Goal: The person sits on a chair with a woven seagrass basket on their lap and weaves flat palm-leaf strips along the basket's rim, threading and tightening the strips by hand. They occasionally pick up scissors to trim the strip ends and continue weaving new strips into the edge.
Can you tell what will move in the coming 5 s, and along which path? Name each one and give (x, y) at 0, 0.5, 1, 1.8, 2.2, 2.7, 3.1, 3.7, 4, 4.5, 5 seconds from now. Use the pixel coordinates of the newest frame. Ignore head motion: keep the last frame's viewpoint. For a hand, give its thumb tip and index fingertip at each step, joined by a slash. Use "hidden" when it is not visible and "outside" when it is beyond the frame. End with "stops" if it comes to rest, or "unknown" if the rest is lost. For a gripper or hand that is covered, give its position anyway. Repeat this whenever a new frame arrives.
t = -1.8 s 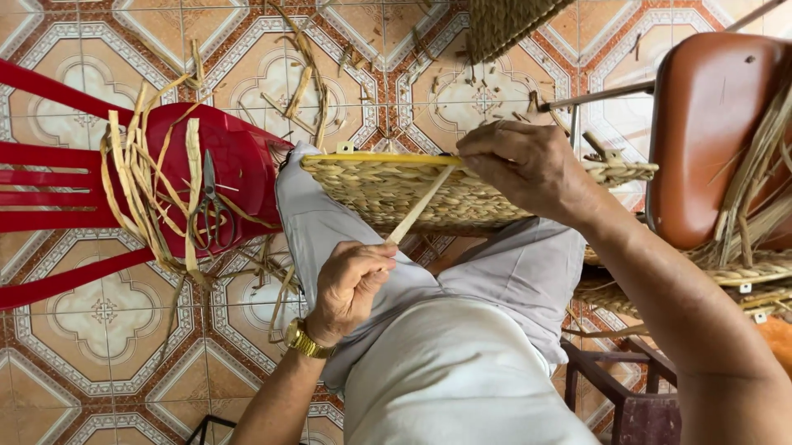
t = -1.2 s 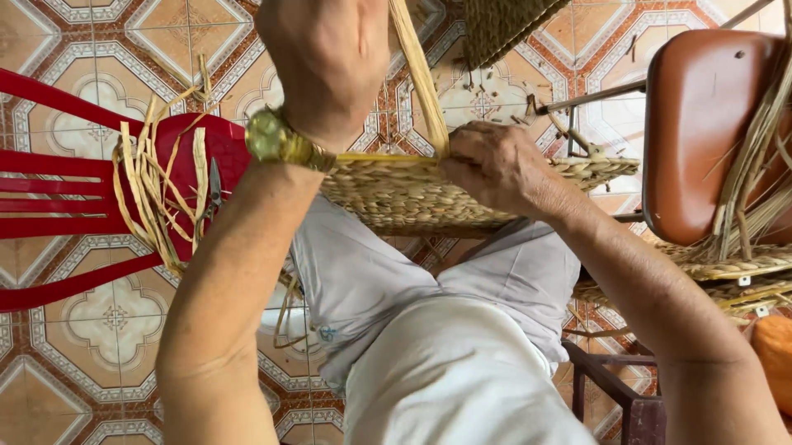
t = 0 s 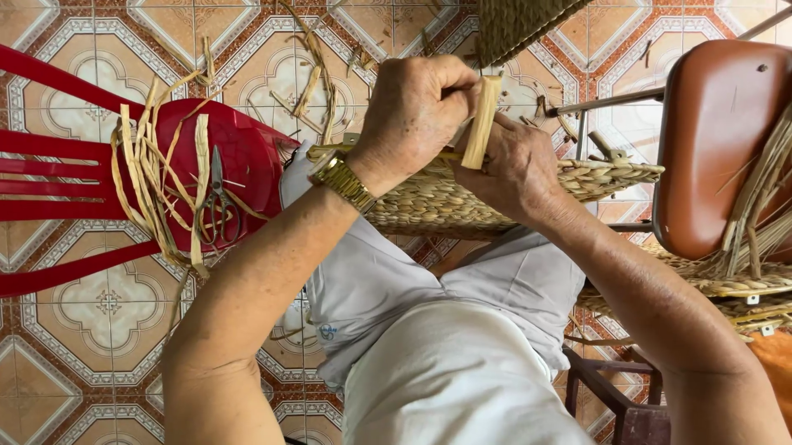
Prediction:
flat pale palm-leaf strip: (481, 121) (485, 127) (471, 115) (428, 216) (461, 76) (467, 119) (464, 120) (464, 124) (463, 119) (420, 190) (425, 194)
left hand: (485, 88)/(480, 87) (484, 106)/(474, 106) (433, 155)/(444, 133) (396, 292)/(390, 291) (455, 94)/(468, 76) (451, 68)/(454, 72) (458, 97)/(454, 92) (446, 155)/(441, 149) (418, 166)/(436, 160) (397, 242)/(392, 236) (400, 231)/(396, 230)
right hand: (462, 167)/(471, 145) (457, 167)/(471, 146) (470, 161)/(465, 151) (468, 181)/(470, 156) (461, 162)/(471, 154) (445, 172)/(460, 159) (453, 167)/(460, 157) (468, 161)/(472, 154) (472, 152)/(471, 150) (471, 147)/(471, 146) (447, 173)/(449, 157)

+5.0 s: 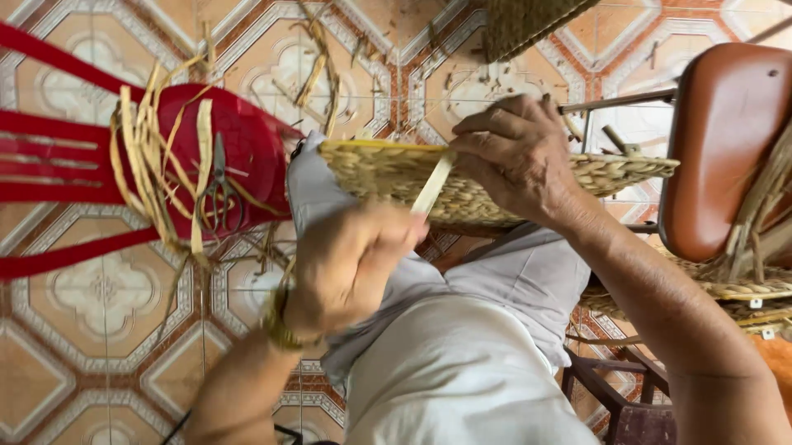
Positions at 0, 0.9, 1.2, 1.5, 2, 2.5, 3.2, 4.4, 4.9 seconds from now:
flat pale palm-leaf strip: (432, 187) (474, 118) (472, 117) (475, 118) (459, 132) (450, 138) (419, 171) (423, 190) (458, 110)
left hand: (406, 225)/(402, 223) (471, 81)/(471, 85) (471, 85)/(466, 84) (477, 83)/(473, 83) (456, 137)/(447, 131) (445, 194)/(442, 196) (403, 211)/(394, 209) (394, 229)/(388, 228) (462, 63)/(447, 70)
right hand: (452, 167)/(454, 151) (453, 157)/(464, 140) (455, 153)/(473, 148) (455, 154)/(475, 146) (461, 157)/(468, 149) (459, 147)/(470, 145) (504, 175)/(524, 160) (445, 170)/(456, 159) (440, 165)/(450, 159)

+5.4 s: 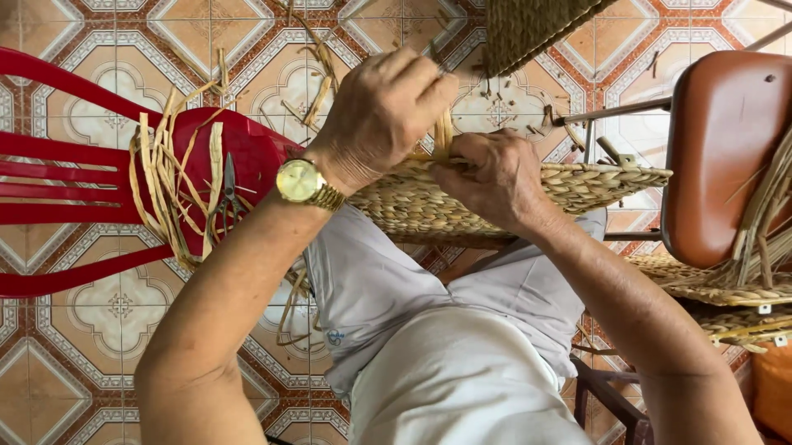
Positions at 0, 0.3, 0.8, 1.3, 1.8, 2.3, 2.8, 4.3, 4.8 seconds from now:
flat pale palm-leaf strip: (443, 126) (446, 133) (440, 131) (446, 144) (439, 132) (405, 189) (435, 133) (432, 141) (422, 164)
left hand: (441, 97)/(445, 83) (442, 113)/(440, 109) (433, 111)/(430, 106) (435, 157)/(428, 150) (417, 180)/(421, 183) (378, 224)/(371, 221) (445, 87)/(436, 88) (417, 152)/(417, 151) (406, 190)/(412, 201)
right hand: (436, 171)/(451, 166) (431, 166)/(458, 169) (432, 166)/(460, 169) (441, 165)/(461, 174) (441, 150)/(449, 164) (448, 167)/(447, 165) (431, 186)/(449, 178) (432, 160)/(447, 158) (433, 147)/(445, 150)

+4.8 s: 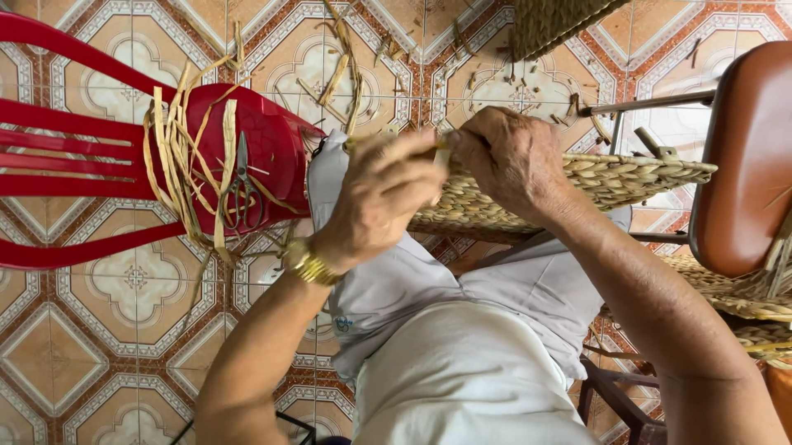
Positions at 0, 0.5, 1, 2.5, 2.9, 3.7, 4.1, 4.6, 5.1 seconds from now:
flat pale palm-leaf strip: (442, 151) (428, 151) (448, 123) (438, 129) (435, 127) (420, 143) stops
left hand: (424, 177)/(429, 188) (419, 157)/(413, 159) (442, 105)/(448, 92) (421, 132)/(426, 122) (414, 122)/(422, 109) (411, 156)/(410, 146) (413, 155)/(411, 157) (388, 198)/(389, 194) (426, 194)/(432, 208)
right hand: (455, 134)/(467, 138) (445, 159)/(448, 146) (439, 157)/(452, 147) (440, 145)/(449, 111) (438, 143)/(442, 114) (436, 140)/(433, 102) (438, 137)/(433, 108) (449, 134)/(443, 122) (442, 165)/(442, 150)

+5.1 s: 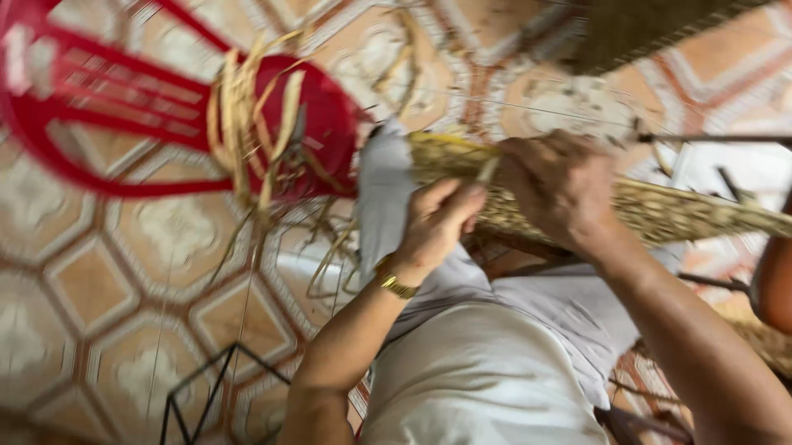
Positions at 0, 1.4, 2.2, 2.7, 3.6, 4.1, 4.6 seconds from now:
woven seagrass basket: (569, 208) (553, 169) (557, 156) (565, 175) stops
long tapered tan palm-leaf strip: hidden (208, 77) (192, 71) (478, 134) (525, 134) (529, 125) (536, 112)
metal scissors: (295, 151) (295, 151) (295, 151) (295, 151) (295, 151) (287, 149) (262, 180)
left hand: (475, 189)/(477, 205) (204, 106)/(200, 99) (175, 39)/(190, 42) (431, 175)/(439, 181) (273, 197)/(274, 195) (288, 187)/(286, 181) (277, 192)/(268, 184)
right hand: (499, 162)/(501, 147) (560, 157)/(564, 142) (596, 102)/(593, 90) (552, 156)/(558, 99) (712, 67)/(671, 77) unknown

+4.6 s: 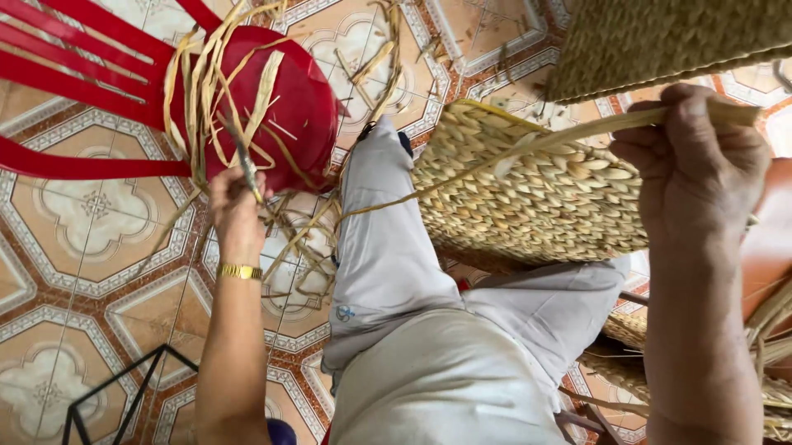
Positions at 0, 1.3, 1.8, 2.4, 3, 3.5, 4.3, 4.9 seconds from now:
long tapered tan palm-leaf strip: (544, 140) (590, 139) (577, 207) (560, 224) (479, 262) (466, 236) (501, 206) (512, 154)
metal scissors: (246, 164) (377, 236) (536, 210) (554, 214) (269, 158) (291, 175) stops
left hand: (260, 179)/(251, 169) (401, 252)/(395, 230) (511, 244)/(506, 183) (516, 258)/(519, 189) (286, 173)/(259, 159) (377, 190)/(382, 173) (350, 190)/(348, 178) (500, 156)/(495, 147)
right hand: (692, 107)/(668, 114) (748, 75)/(746, 51) (589, 177)/(582, 176) (568, 187)/(558, 191) (486, 250)/(486, 249) (485, 235)/(482, 228) (576, 199)/(573, 201) (584, 123)/(582, 117)

